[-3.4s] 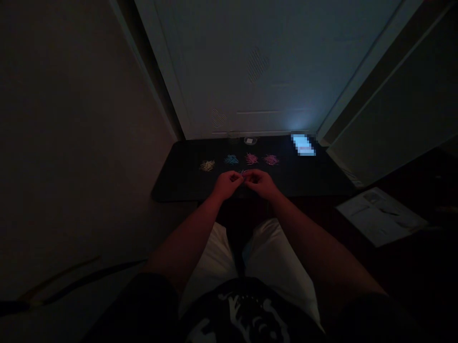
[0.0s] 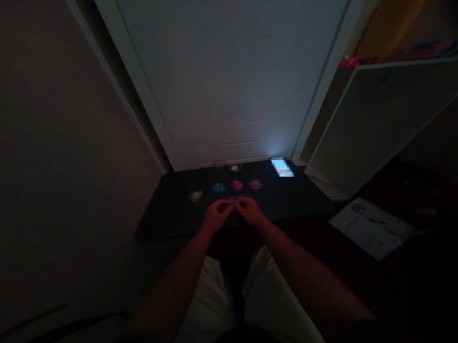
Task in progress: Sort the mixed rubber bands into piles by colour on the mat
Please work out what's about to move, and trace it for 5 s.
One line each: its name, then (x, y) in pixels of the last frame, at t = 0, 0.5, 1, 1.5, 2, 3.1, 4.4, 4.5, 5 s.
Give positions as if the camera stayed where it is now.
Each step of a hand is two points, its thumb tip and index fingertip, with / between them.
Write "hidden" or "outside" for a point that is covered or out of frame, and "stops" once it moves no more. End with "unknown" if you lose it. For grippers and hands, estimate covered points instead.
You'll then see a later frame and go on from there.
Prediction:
left hand: (231, 208)/(231, 206) (230, 206)/(229, 209) (223, 203)/(224, 206) (232, 208)/(231, 209) stops
right hand: (235, 205)/(237, 209) (237, 204)/(238, 207) (244, 197)/(244, 202) (236, 204)/(237, 207) stops

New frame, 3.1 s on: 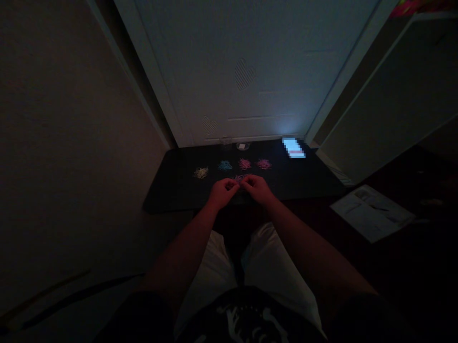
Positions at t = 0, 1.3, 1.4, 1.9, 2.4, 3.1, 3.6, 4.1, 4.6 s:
blue rubber band: hidden hidden hidden hidden (233, 180) (221, 167) hidden hidden hidden
left hand: (239, 187)/(238, 186) (238, 187)/(236, 186) (238, 187)/(237, 187) (236, 187)/(235, 187) (233, 181)/(232, 182) (219, 171)/(221, 166) (231, 186)/(232, 186) (231, 179)/(232, 177) (231, 177)/(231, 178)
right hand: (242, 184)/(243, 187) (241, 187)/(240, 186) (240, 187)/(240, 186) (241, 185)/(242, 187) (248, 178)/(249, 182) (250, 177)/(250, 181) (249, 178)/(250, 182) (245, 180)/(246, 184) (243, 183)/(243, 187)

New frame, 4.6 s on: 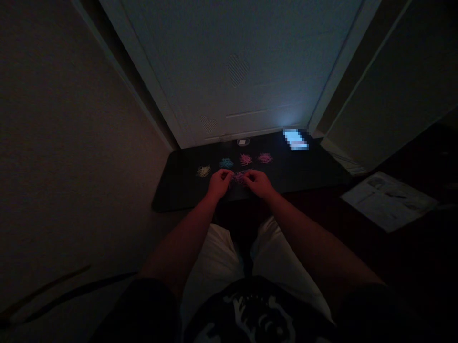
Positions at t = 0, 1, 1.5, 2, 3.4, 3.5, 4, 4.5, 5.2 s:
left hand: (232, 174)/(233, 174) (232, 174)/(232, 175) (232, 175)/(232, 173) (233, 176)/(233, 174) (238, 181)/(239, 179) stops

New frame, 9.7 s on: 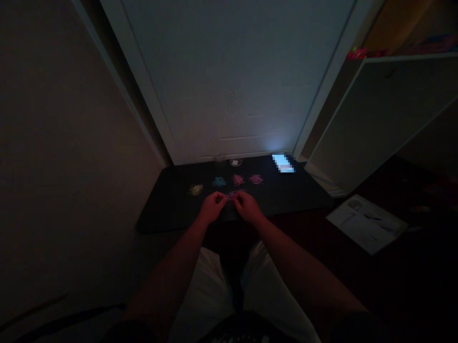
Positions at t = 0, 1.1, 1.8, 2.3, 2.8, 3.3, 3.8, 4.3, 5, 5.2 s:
yellow rubber band: hidden hidden hidden (228, 199) (199, 187) (195, 187) hidden hidden hidden hidden
left hand: (227, 199)/(226, 200) (228, 200)/(227, 200) (228, 200)/(228, 199) (229, 201)/(228, 201) (198, 187)/(197, 187) (195, 187)/(191, 185) (231, 204)/(228, 202) (232, 204)/(230, 202) stops

